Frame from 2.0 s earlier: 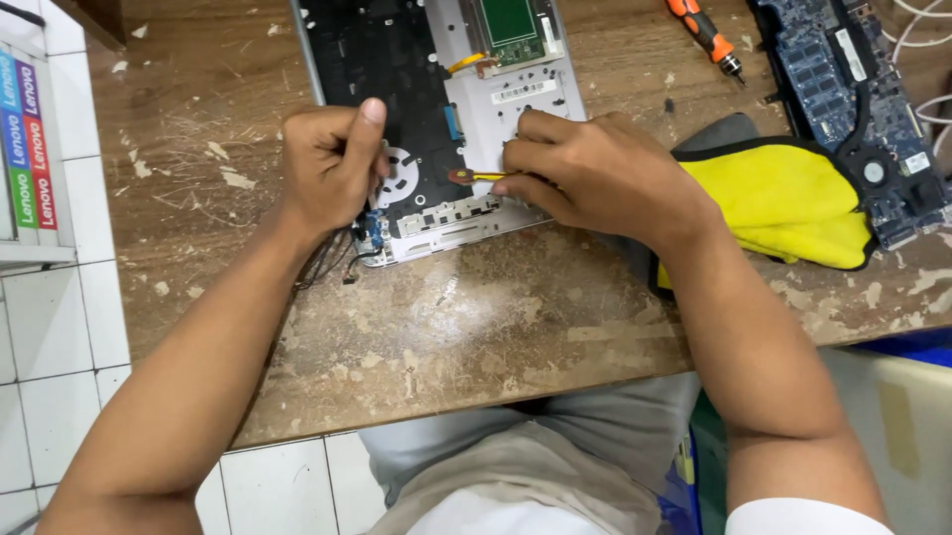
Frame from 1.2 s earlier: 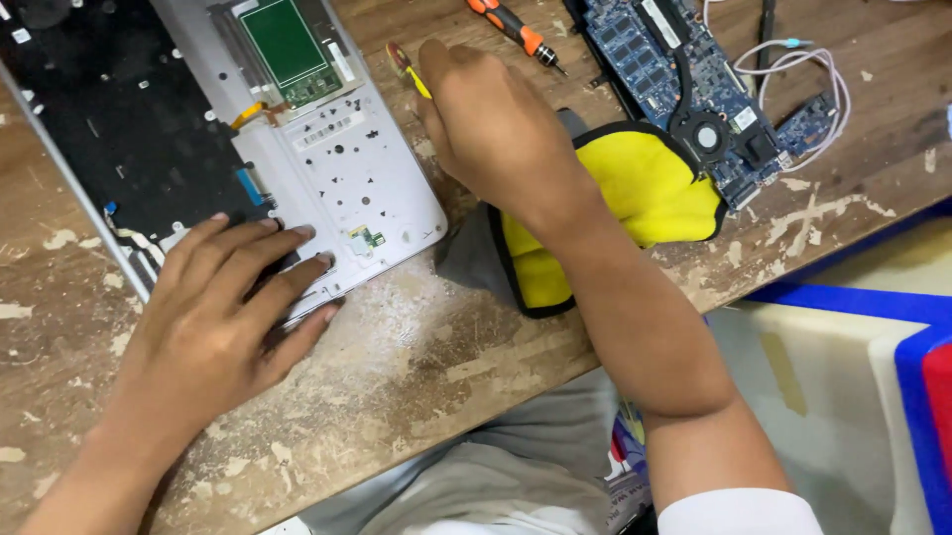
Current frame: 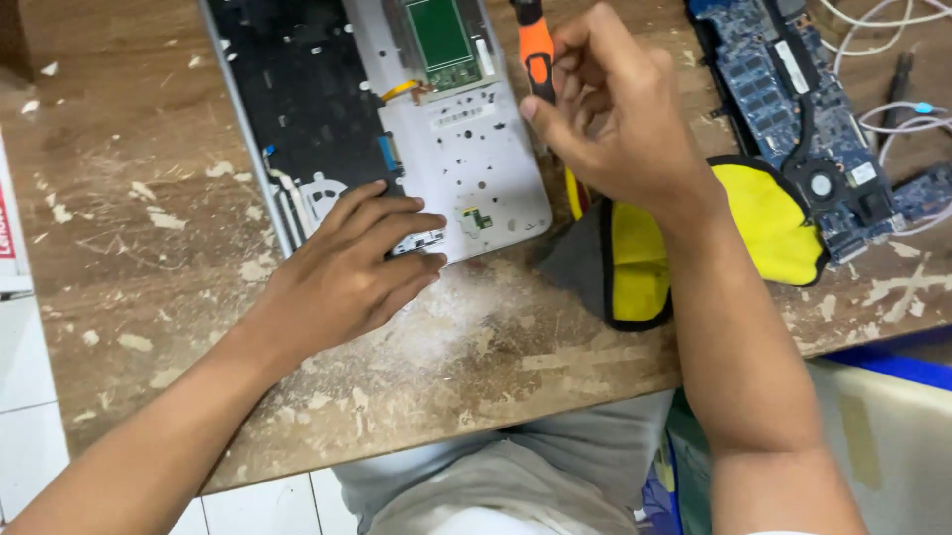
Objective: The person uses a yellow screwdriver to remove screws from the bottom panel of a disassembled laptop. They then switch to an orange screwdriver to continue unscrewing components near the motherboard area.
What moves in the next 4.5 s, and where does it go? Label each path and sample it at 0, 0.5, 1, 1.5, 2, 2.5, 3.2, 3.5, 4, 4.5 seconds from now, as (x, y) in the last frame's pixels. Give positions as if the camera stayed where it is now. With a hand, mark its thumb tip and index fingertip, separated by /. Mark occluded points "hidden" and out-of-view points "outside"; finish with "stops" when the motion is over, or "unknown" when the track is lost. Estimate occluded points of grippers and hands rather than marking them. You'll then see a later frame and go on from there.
orange and black screwdriver: (535, 52) (464, 152) (463, 156) (462, 170) (462, 175) (456, 176) (449, 175) (447, 182) (444, 191) (439, 189)
left hand: (435, 274)/(434, 262) (435, 282)/(434, 219) (429, 284)/(435, 223) (433, 280)/(433, 221) (437, 279)/(436, 224) (434, 280)/(441, 234) (424, 279)/(424, 277) (433, 286)/(413, 285) stops
right hand: (534, 96)/(559, 69) (452, 184)/(461, 101) (452, 183)/(468, 108) (446, 200)/(468, 129) (451, 202)/(469, 131) (442, 209)/(435, 156) (450, 203)/(445, 127) (444, 216)/(448, 127) (446, 222)/(442, 143) (447, 219)/(435, 137)

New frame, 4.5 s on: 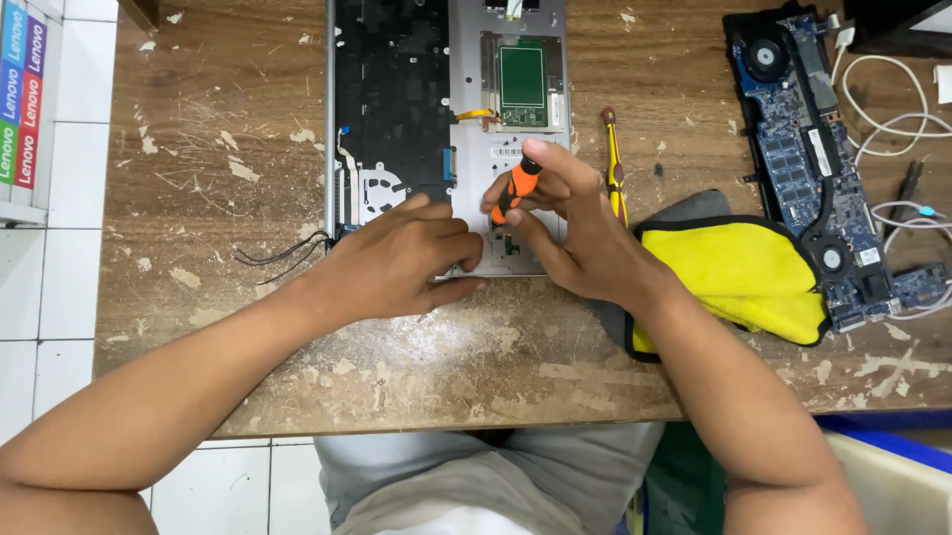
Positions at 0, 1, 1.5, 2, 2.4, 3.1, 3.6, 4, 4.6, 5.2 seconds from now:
right hand: (512, 215)/(529, 140) (508, 226)/(528, 158) (508, 219)/(532, 147) (505, 225)/(525, 155) (503, 224)/(514, 159) (503, 226)/(516, 165) (502, 226)/(515, 161) (503, 227)/(514, 160) (512, 221)/(517, 154) (511, 224)/(509, 161)

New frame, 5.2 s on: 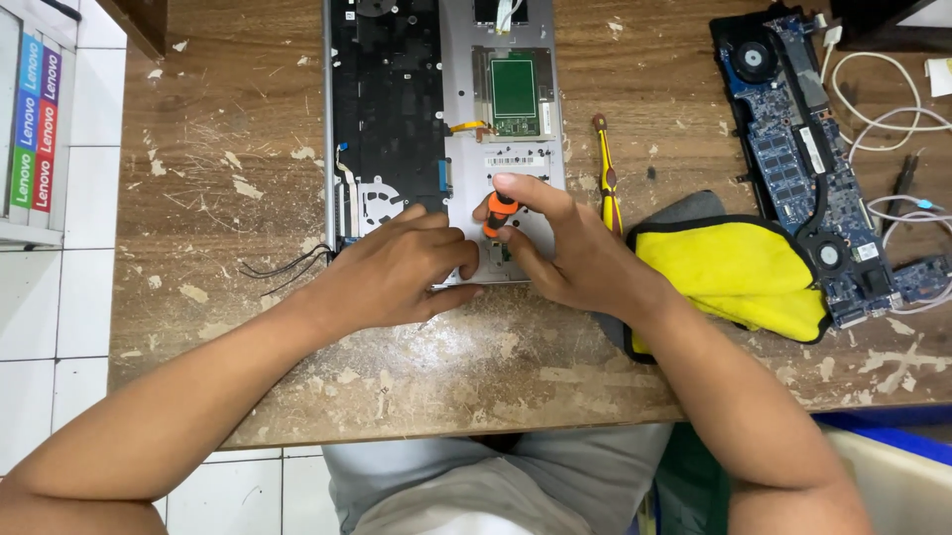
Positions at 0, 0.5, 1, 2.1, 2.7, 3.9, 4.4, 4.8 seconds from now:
left hand: (477, 296)/(458, 283) (477, 296)/(459, 282) (476, 295)/(459, 282) (479, 292)/(462, 283) (479, 293)/(462, 283) (477, 294)/(460, 282) (481, 292)/(475, 263) (483, 292)/(480, 257)
right hand: (504, 232)/(498, 173) (498, 232)/(496, 167) (495, 235)/(506, 171) (495, 234)/(496, 173) (497, 232)/(503, 172) (502, 229)/(504, 157) (498, 235)/(507, 163) (502, 225)/(507, 154)

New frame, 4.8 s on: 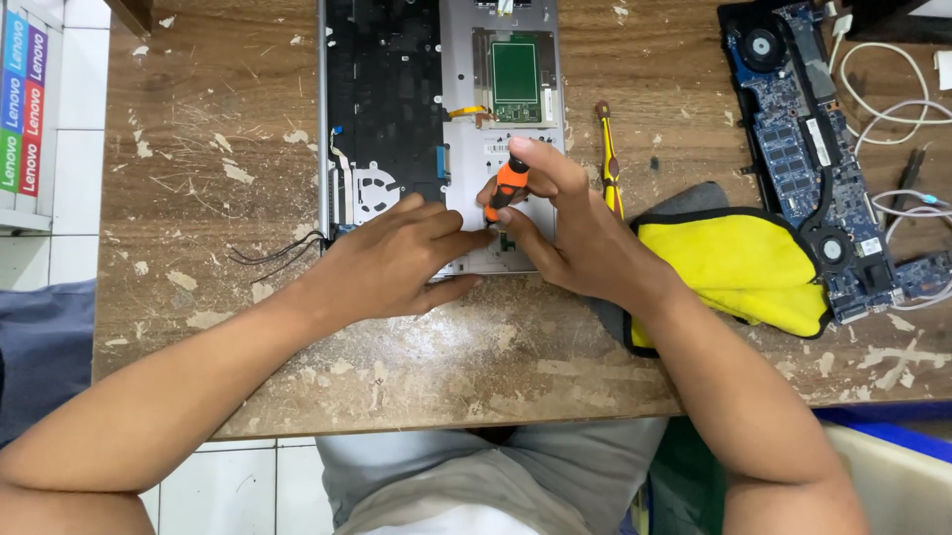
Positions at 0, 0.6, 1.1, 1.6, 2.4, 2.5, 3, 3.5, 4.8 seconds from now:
orange and black screwdriver: (507, 184) (505, 193) (501, 191) (499, 194) (505, 191) (502, 189) (508, 186) (502, 197) (497, 202)
right hand: (502, 213)/(509, 137) (502, 220)/(502, 151) (504, 220)/(503, 153) (501, 223)/(502, 156) (500, 221)/(509, 157) (501, 221)/(505, 157) (499, 213)/(508, 148) (501, 217)/(495, 165) (495, 226)/(484, 172)

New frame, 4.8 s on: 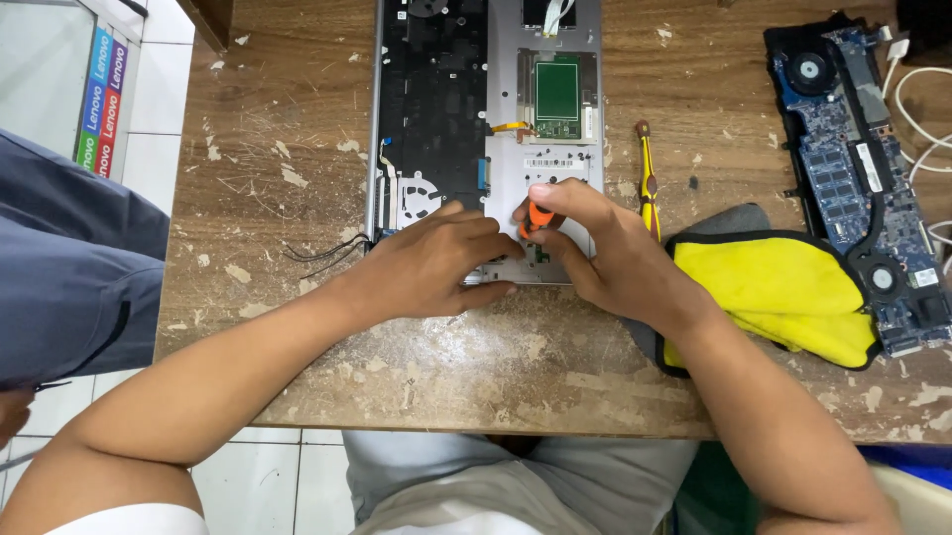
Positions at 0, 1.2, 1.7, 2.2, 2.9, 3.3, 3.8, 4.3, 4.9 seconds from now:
orange and black screwdriver: (537, 214) (538, 211) (540, 202) (541, 206) (536, 220) (539, 214) (548, 201) (548, 197) (537, 192)
left hand: (512, 290)/(512, 260) (511, 290)/(512, 259) (511, 289)/(511, 260) (512, 270)/(525, 212) (512, 270)/(508, 247) (515, 271)/(504, 249) (510, 272)/(512, 240) (540, 242)/(546, 158) (527, 217)/(554, 161)
right hand: (533, 237)/(527, 184) (536, 238)/(534, 183) (533, 235)/(539, 170) (533, 236)/(536, 174) (536, 236)/(529, 189) (531, 239)/(535, 191) (538, 227)/(555, 165) (548, 219)/(602, 140) (522, 225)/(553, 162)

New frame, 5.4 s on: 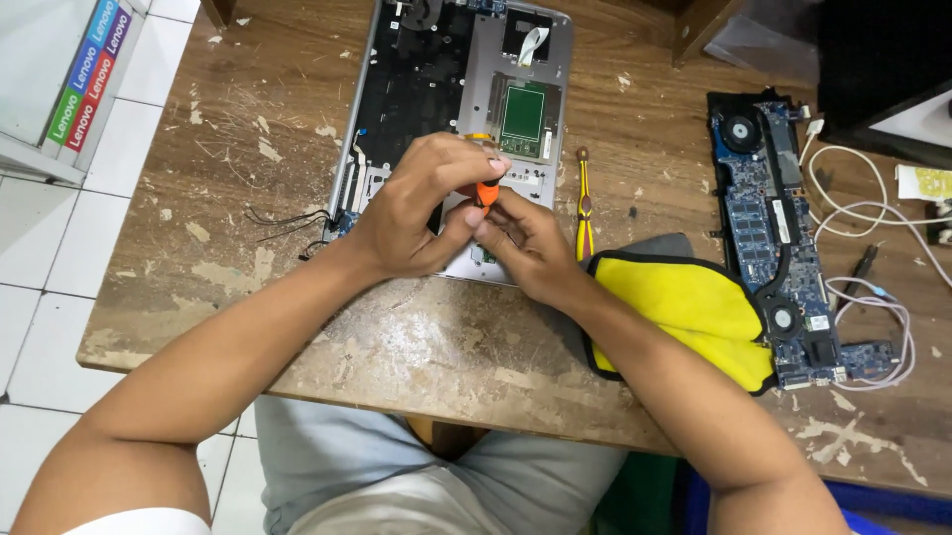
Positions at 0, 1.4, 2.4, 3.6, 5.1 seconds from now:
right hand: (471, 225)/(456, 201) (479, 225)/(482, 205) (479, 223)/(471, 202) (482, 224)/(468, 198) (481, 221)/(480, 198)

